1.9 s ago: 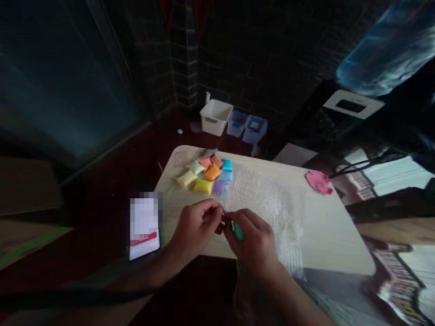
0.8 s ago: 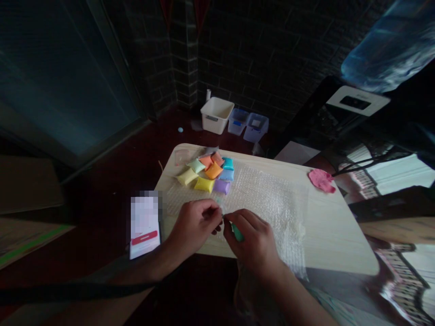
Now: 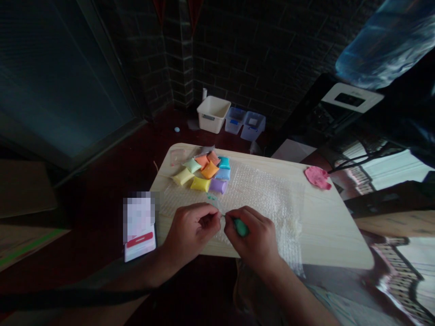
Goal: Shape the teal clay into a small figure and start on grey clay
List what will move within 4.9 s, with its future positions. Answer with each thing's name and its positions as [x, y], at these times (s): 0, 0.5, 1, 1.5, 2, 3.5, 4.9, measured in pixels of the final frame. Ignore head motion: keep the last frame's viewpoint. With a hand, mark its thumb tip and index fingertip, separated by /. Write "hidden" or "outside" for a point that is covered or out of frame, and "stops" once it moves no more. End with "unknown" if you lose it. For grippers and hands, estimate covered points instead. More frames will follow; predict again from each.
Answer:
teal clay lump: [241, 227] [242, 225] [247, 227] [247, 235] [241, 232] [233, 236] [248, 228]
left hand: [219, 214]/[218, 226] [218, 215]/[217, 227] [218, 217]/[217, 229] [216, 215]/[217, 223] [219, 218]/[217, 230] [217, 217]/[217, 228] [211, 206]/[213, 213]
right hand: [229, 218]/[225, 221] [223, 220]/[219, 219] [232, 221]/[227, 223] [230, 225]/[225, 225] [227, 223]/[219, 218] [225, 227]/[223, 232] [234, 213]/[228, 223]

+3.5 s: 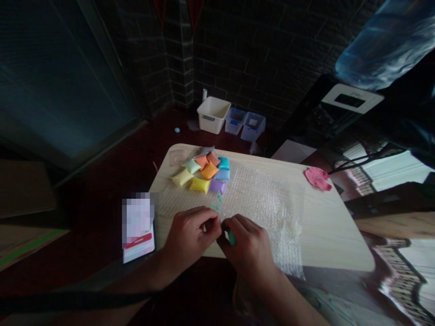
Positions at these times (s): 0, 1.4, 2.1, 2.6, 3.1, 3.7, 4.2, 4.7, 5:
teal clay lump: [232, 237] [247, 229] [233, 229] [242, 212] [240, 216] [239, 220] [243, 220] [236, 222] [236, 224]
small clear plastic bag with teal residue: [217, 205] [216, 200] [213, 197] [216, 202] [219, 204] [218, 203] [222, 206] [222, 206] [222, 209]
left hand: [216, 218]/[216, 229] [210, 206]/[211, 214] [210, 204]/[209, 214] [208, 190]/[207, 181] [218, 195]/[217, 212] [216, 190]/[223, 214] [219, 195]/[222, 216] [217, 193]/[222, 209] [218, 194]/[218, 217]
right hand: [224, 228]/[222, 233] [233, 214]/[227, 224] [220, 223]/[215, 210] [226, 208]/[226, 214] [223, 219]/[222, 205] [222, 219]/[216, 207] [230, 209]/[224, 211] [219, 225]/[214, 205] [218, 224]/[211, 221]

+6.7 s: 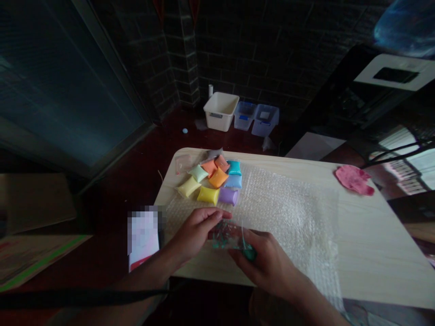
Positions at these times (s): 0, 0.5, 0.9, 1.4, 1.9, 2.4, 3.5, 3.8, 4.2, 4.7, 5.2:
teal clay lump: [249, 253] [244, 260] [242, 259] [240, 267] [238, 274] [240, 269] [245, 261] [247, 260] [259, 271] [260, 265] [262, 258]
small clear plastic bag with teal residue: [228, 237] [224, 241] [223, 238] [225, 243] [224, 240] [226, 241] [230, 230] [231, 227] [235, 223] [239, 231] [230, 219]
left hand: [225, 211]/[231, 216] [227, 213]/[233, 212] [221, 208]/[227, 205] [224, 210]/[227, 203] [223, 208]/[227, 200] [221, 208]/[227, 203] [223, 211]/[229, 215] [227, 212]/[227, 223] [236, 223]/[239, 219] [239, 231]/[241, 219] [223, 212]/[226, 216]
right hand: [234, 252]/[223, 239] [229, 262]/[219, 252] [231, 259]/[224, 251] [225, 276]/[227, 276] [220, 290]/[209, 255] [218, 288]/[207, 249] [226, 269]/[216, 235] [228, 252]/[221, 224] [246, 248]/[225, 219] [247, 243]/[233, 238] [248, 236]/[234, 218]

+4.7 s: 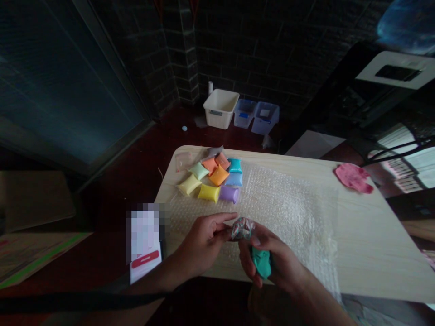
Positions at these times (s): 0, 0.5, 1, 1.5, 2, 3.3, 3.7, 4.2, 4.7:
teal clay lump: [262, 262] [264, 255] [261, 230] [264, 233] [255, 230] [257, 238] [259, 254] [230, 253] [218, 200]
small clear plastic bag with teal residue: [241, 229] [231, 217] [228, 212] [230, 213] [232, 224] [185, 156] stops
left hand: [241, 229]/[243, 216] [224, 210]/[227, 213] [221, 206]/[223, 211] [221, 206]/[222, 212] [228, 212]/[225, 224] [171, 161]/[176, 161] [226, 237]/[245, 251] [228, 213]/[236, 225] [209, 169]/[229, 181]
right hand: [249, 240]/[234, 235] [250, 233]/[235, 216] [252, 213]/[247, 211] [255, 205]/[255, 228] [236, 222]/[242, 230] [250, 218]/[244, 223] [236, 236]/[233, 254] [246, 247]/[235, 209] [262, 182]/[234, 176]

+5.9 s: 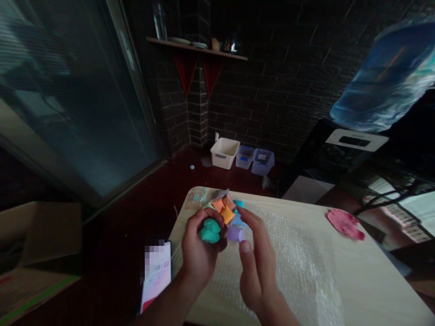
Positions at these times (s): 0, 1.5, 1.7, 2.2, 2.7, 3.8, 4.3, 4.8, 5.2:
teal clay lump: [210, 231] [243, 225] [241, 229] [246, 228] [244, 233] [245, 226] [250, 232] [238, 229] [235, 223]
left hand: [208, 209]/[216, 223] [242, 223]/[243, 212] [238, 219]/[239, 212] [249, 231]/[245, 216] [244, 229]/[244, 212] [246, 232]/[237, 220] [248, 234]/[243, 224] [235, 224]/[229, 214] [224, 211]/[217, 205]
right hand: [244, 243]/[240, 213] [243, 235]/[242, 220] [243, 236]/[243, 223] [252, 227]/[246, 213] [247, 232]/[247, 225] [255, 219]/[251, 215] [257, 223]/[254, 217] [250, 228]/[247, 221] [255, 228]/[250, 217]

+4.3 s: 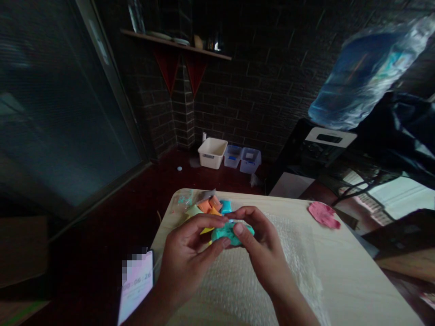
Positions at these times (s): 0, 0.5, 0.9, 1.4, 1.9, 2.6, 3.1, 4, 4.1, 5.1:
teal clay lump: [231, 233] [219, 231] [215, 225] [215, 218] [224, 237] [221, 253] [219, 237] [214, 234] stops
left hand: [228, 235]/[223, 226] [216, 226]/[209, 216] [204, 214]/[197, 207] [217, 217]/[216, 203] [225, 228]/[232, 217] [222, 226]/[226, 215] [229, 242]/[223, 215] [228, 235]/[229, 223] [226, 235]/[228, 224] [227, 232]/[226, 237]
right hand: [237, 223]/[235, 217] [231, 229]/[229, 221] [234, 229]/[230, 218] [222, 233]/[227, 220] [225, 231]/[224, 227] [230, 236]/[227, 216] [236, 220]/[235, 229] [228, 236]/[228, 226] [226, 235]/[224, 225] [236, 232]/[226, 228]

